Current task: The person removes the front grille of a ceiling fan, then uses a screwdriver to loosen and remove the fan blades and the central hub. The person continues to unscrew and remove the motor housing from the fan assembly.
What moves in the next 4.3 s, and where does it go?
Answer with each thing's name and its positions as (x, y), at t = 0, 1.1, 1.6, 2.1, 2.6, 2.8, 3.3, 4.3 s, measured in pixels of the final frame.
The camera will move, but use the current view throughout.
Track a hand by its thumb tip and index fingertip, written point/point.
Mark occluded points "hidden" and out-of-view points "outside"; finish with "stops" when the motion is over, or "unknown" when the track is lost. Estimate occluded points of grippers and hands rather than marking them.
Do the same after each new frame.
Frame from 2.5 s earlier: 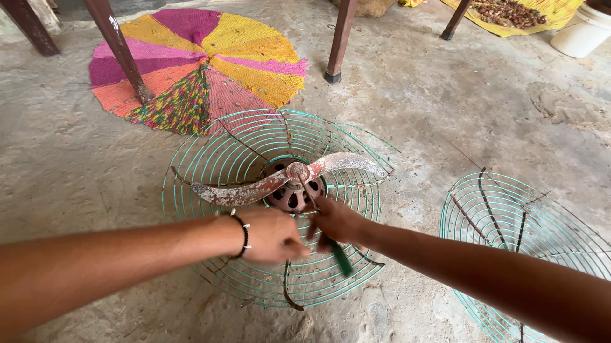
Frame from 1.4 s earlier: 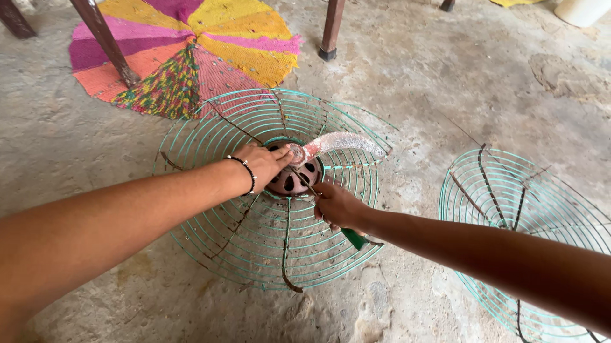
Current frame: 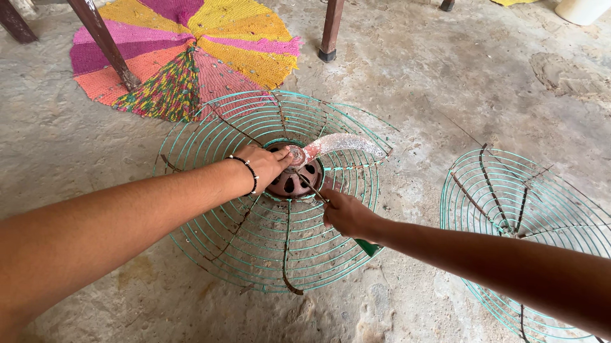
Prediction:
fan with rusty motor and teal grille: (292, 175) (292, 175) (292, 175) (292, 175) (298, 167) (300, 162) (302, 154) (308, 165)
green-handled screwdriver: (335, 212) (337, 203) (333, 186) (331, 246) (353, 236) (359, 215) (498, 112) (446, 72)
left hand: (258, 178)/(291, 155) (281, 163)/(294, 148) (279, 162)/(294, 145) (161, 152)/(144, 150) (173, 144)/(182, 155) (175, 112)/(182, 127) outside outside
right hand: (329, 204)/(318, 201) (325, 184)/(313, 190) (326, 184)/(323, 184) (319, 296)/(311, 250) (326, 254)/(326, 240) (330, 242)/(338, 216) (429, 117)/(460, 136) (431, 65)/(438, 91)

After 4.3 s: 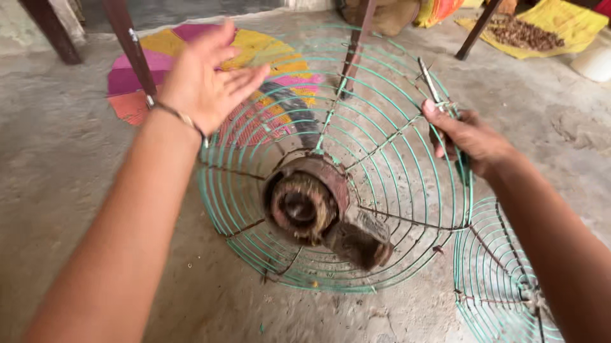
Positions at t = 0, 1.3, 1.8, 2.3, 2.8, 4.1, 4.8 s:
fan with rusty motor and teal grille: (307, 195) (330, 186) (340, 187) stops
green-handled screwdriver: (443, 116) (424, 250) (449, 289) (385, 199) (288, 194) (328, 209) (347, 211)
left hand: (219, 35)/(230, 41) (272, 177)/(269, 175) (287, 174)/(285, 169) (362, 198)/(359, 181) (266, 205)/(276, 190) (346, 202)/(328, 207) (363, 204)/(346, 204)
right hand: (428, 110)/(436, 133) (431, 210)/(408, 231) (434, 265)/(438, 291) (408, 169)/(400, 166) (367, 198)/(372, 184) (370, 192)/(369, 183) (378, 191)/(369, 185)

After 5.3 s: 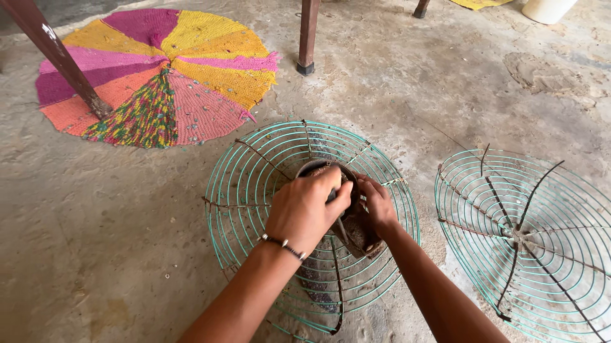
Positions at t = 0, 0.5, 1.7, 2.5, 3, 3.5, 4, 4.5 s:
green-handled screwdriver: (336, 210) (334, 210) (329, 201) (297, 185) (277, 175) (279, 208) (242, 200) (259, 194)
left hand: (351, 184)/(333, 188) (349, 190)/(331, 199) (344, 187)/(327, 193) (349, 186)/(335, 191) (275, 146)/(256, 162) (272, 218)/(262, 208) (232, 210)/(230, 195) (251, 203)/(258, 188)

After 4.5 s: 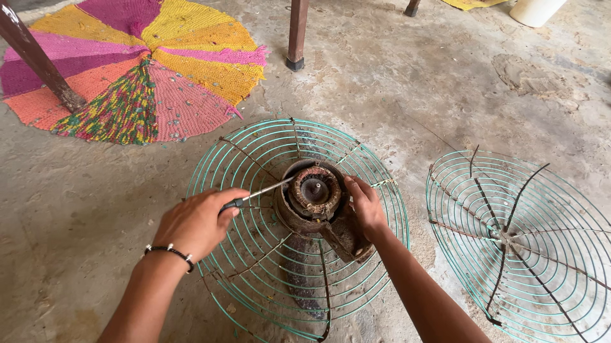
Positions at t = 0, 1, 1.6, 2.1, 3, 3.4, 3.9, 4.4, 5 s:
green-handled screwdriver: (243, 199) (258, 197) (291, 196) (307, 198) (329, 224) (279, 210) (297, 186) (308, 178) (307, 182)
left hand: (234, 209)/(242, 192) (248, 209)/(255, 193) (291, 207)/(291, 193) (300, 211)/(303, 202) (322, 238)/(323, 223) (273, 217)/(275, 201) (316, 177)/(292, 171) (324, 172)/(300, 169) (327, 174)/(306, 173)
right hand: (349, 179)/(348, 177) (349, 180)/(350, 177) (356, 181)/(352, 178) (364, 181)/(348, 178) (364, 179)/(346, 180) (364, 179)/(349, 177) (357, 179)/(347, 175) stops

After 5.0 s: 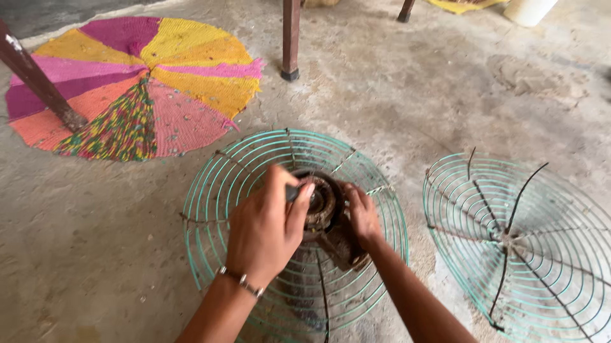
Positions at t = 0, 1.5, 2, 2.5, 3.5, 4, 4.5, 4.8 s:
green-handled screwdriver: (293, 193) (272, 207) (259, 200) (262, 206) (272, 214) (266, 197) (276, 190) (262, 183)
left hand: (312, 185)/(292, 185) (284, 196)/(270, 202) (273, 188)/(257, 197) (282, 192)/(266, 203) (290, 196)/(279, 201) (284, 178)/(270, 190) (291, 177)/(274, 183) (278, 171)/(262, 182)

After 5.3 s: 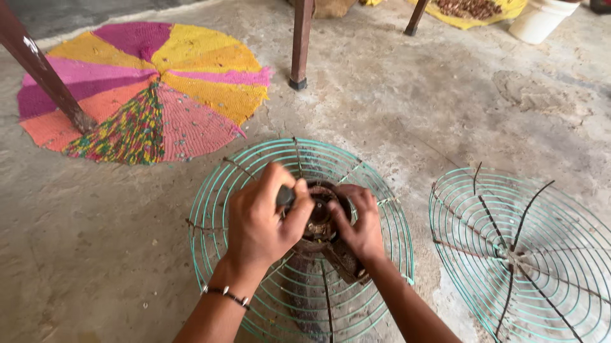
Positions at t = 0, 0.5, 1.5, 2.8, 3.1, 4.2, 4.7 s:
green-handled screwdriver: (287, 197) (252, 201) (267, 201) (269, 255) (269, 231) (265, 213) (266, 212)
left hand: (303, 185)/(287, 192) (259, 186)/(244, 197) (277, 205)/(266, 196) (214, 278)/(267, 240) (238, 253)/(277, 226) (245, 230)/(267, 206) (242, 236)/(265, 207)
right hand: (332, 206)/(336, 193) (318, 210)/(317, 203) (335, 240)/(310, 214) (373, 282)/(359, 230) (362, 279)/(354, 227) (337, 242)/(328, 198) (336, 234)/(332, 191)

